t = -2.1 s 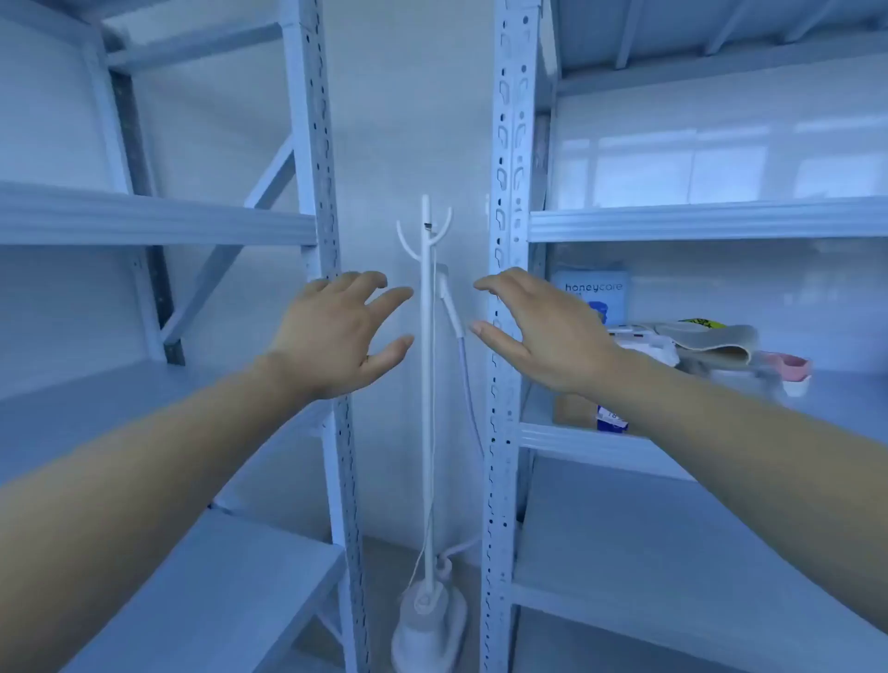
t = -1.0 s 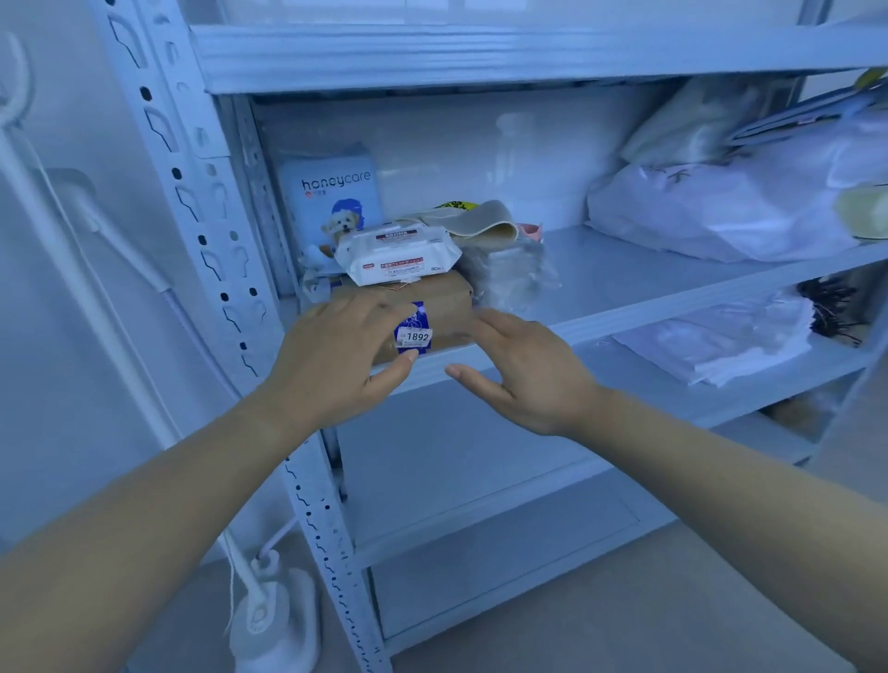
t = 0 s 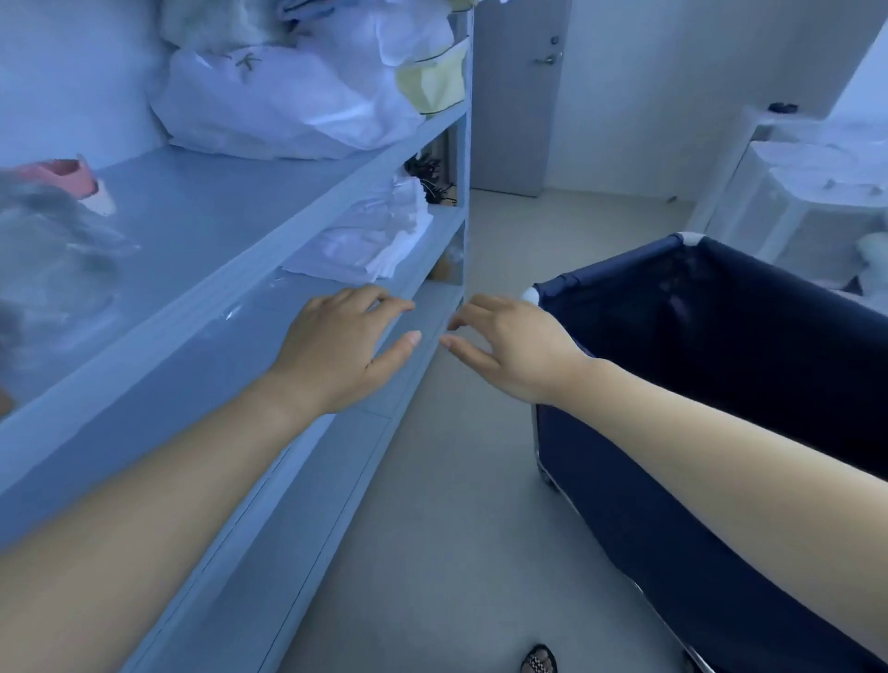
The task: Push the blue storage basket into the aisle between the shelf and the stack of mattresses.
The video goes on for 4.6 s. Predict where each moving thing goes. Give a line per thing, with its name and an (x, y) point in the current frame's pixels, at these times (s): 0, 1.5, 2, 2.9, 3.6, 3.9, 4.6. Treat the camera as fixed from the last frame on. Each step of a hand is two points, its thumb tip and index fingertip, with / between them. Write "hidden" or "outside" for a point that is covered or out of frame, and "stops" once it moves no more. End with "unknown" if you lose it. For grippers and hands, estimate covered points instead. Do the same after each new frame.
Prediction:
blue fabric storage basket on wheels: (721, 416) (721, 416) (728, 410) (722, 410) (732, 418) (708, 413) (686, 405)
left hand: (417, 331)/(406, 309) (634, 335)/(648, 332) (609, 362)/(617, 365) (791, 539)/(809, 536) (798, 578)/(819, 573) (730, 559)/(760, 556) (660, 575)/(673, 560)
right hand: (444, 334)/(455, 327) (654, 339)/(665, 349) (622, 372)/(638, 385) (854, 606)/outside outside (827, 664)/(855, 657) (702, 660)/(739, 636)

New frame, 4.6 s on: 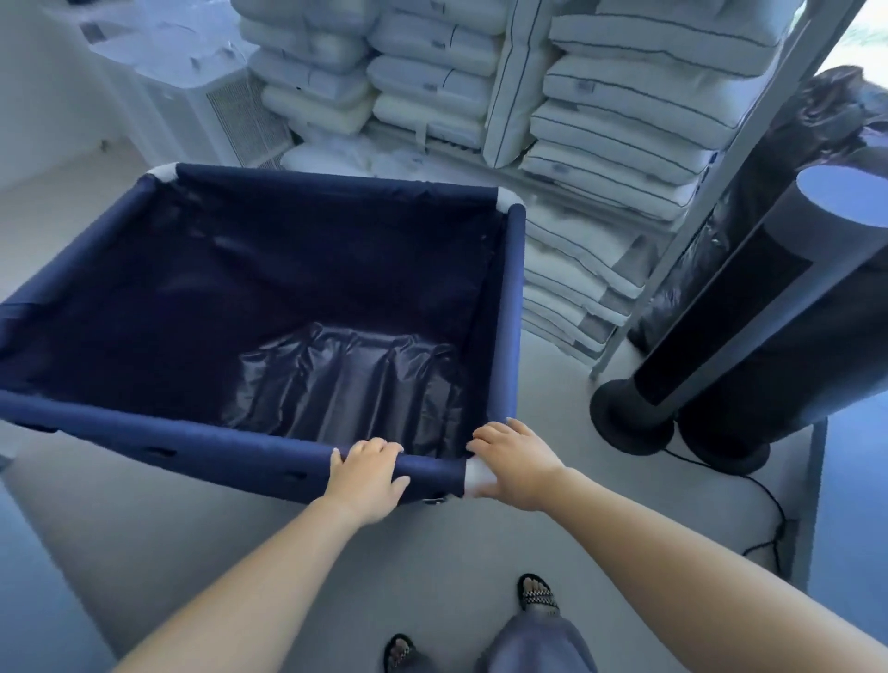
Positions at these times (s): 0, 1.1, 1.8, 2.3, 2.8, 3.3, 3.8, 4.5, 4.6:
blue fabric storage basket on wheels: (298, 326) (379, 365) (439, 487) (469, 506) (504, 434) (515, 391) (469, 365) (310, 312) (297, 306)
left hand: (406, 472)/(400, 448) (479, 520)/(443, 520) outside outside (624, 621)/(580, 635) (617, 576)/(581, 566) (579, 522)/(546, 517) (417, 453)/(393, 457) (397, 447)/(376, 450)
right hand: (467, 482)/(463, 439) (515, 458)/(479, 428) (588, 559)/(548, 531) (635, 578)/(604, 554) (654, 512)/(616, 488) (638, 457)/(610, 433) (600, 419)/(575, 398) (461, 354)/(452, 339) (443, 351)/(439, 335)

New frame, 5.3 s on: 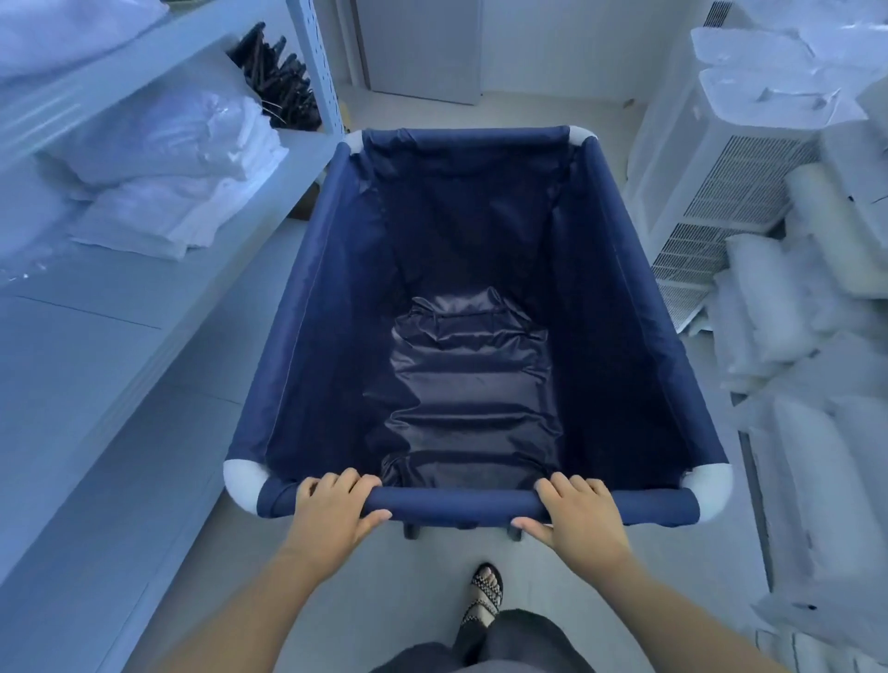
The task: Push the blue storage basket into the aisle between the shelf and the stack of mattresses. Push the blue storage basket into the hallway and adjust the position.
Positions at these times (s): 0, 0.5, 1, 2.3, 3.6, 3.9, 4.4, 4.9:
blue fabric storage basket on wheels: (472, 319) (485, 253) (473, 196) (463, 79) (463, 21) (475, 15) (478, 5) outside
left hand: (383, 522)/(368, 504) (425, 410)/(412, 394) (425, 330)/(412, 324) (428, 158)/(429, 158) (447, 85)/(439, 87) (473, 81)/(462, 77) (485, 65)/(472, 66) (486, 45)/(473, 44)
right hand: (515, 521)/(551, 514) (532, 404)/(557, 394) (516, 325)/(541, 319) (490, 159)/(506, 160) (495, 77)/(505, 80) (516, 66)/(526, 68) (519, 51)/(527, 56) (518, 34)/(522, 36)

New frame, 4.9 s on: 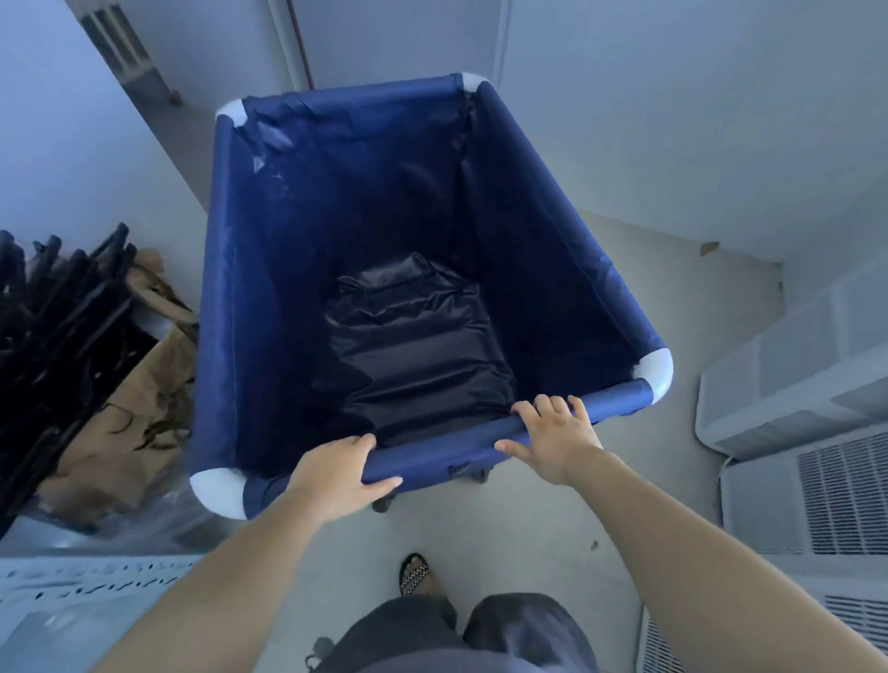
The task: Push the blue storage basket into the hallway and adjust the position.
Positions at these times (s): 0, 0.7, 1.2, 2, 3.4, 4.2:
blue fabric storage basket on wheels: (400, 278) (460, 217) (473, 188) (456, 136) (536, 120) (565, 102)
left hand: (396, 477)/(362, 466) (509, 363)/(466, 380) (538, 321)/(504, 340) (520, 245)/(493, 257) (610, 214)/(586, 231) (642, 175)/(635, 207)
right hand: (498, 437)/(516, 403) (564, 348)/(561, 333) (584, 300)/(579, 290) (567, 234)/(555, 221) (624, 172)/(634, 183) (647, 163)/(658, 155)

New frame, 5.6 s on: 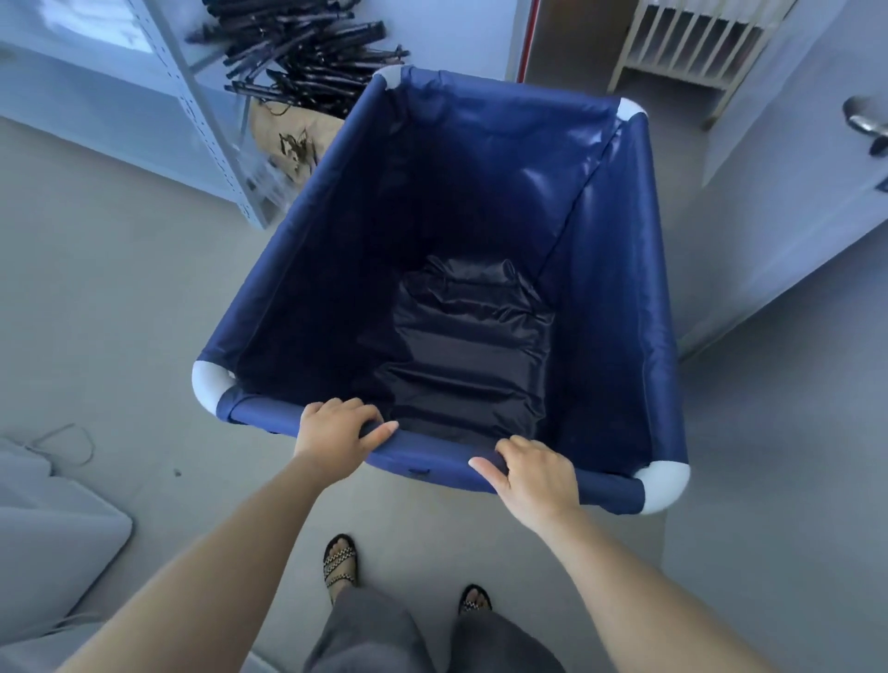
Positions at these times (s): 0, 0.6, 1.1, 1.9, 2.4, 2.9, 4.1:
blue fabric storage basket on wheels: (472, 284) (505, 329) (482, 383) (466, 486) (523, 529) (604, 575) outside
left hand: (391, 419)/(377, 430) (423, 509)/(416, 481) (400, 573)/(395, 532) outside/(378, 669) outside outside outside
right hand: (475, 456)/(507, 466) (538, 531)/(540, 496) (511, 585)/(527, 559) outside outside outside outside

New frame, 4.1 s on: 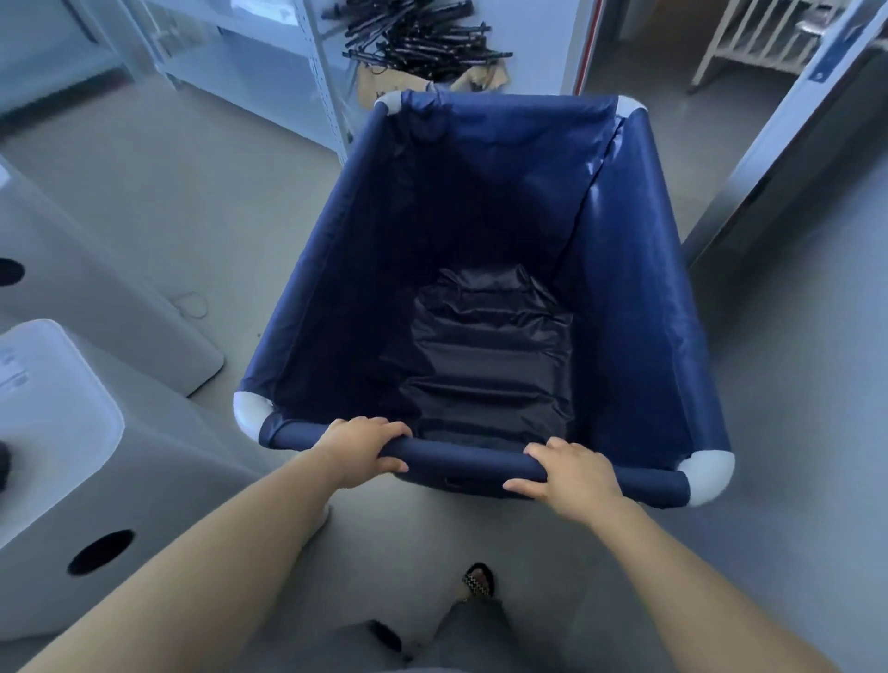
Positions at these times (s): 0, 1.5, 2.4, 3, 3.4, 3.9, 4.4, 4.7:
blue fabric storage basket on wheels: (493, 291) (447, 238) (482, 176) (411, 223) (392, 240) (395, 249) (439, 292) (450, 322)
left hand: (407, 458)/(409, 433) (359, 375)/(371, 356) (418, 280)/(417, 262) (343, 352)/(354, 335) (308, 370)/(325, 353) (309, 390)/(323, 370) (372, 466)/(383, 438) (384, 514)/(393, 482)
right hand: (503, 480)/(527, 462) (437, 403)/(471, 396) (484, 298)/(518, 296) (418, 385)/(460, 379) (379, 407)/(425, 404) (379, 425)/(423, 425) (464, 491)/(507, 475) (484, 539)/(530, 518)

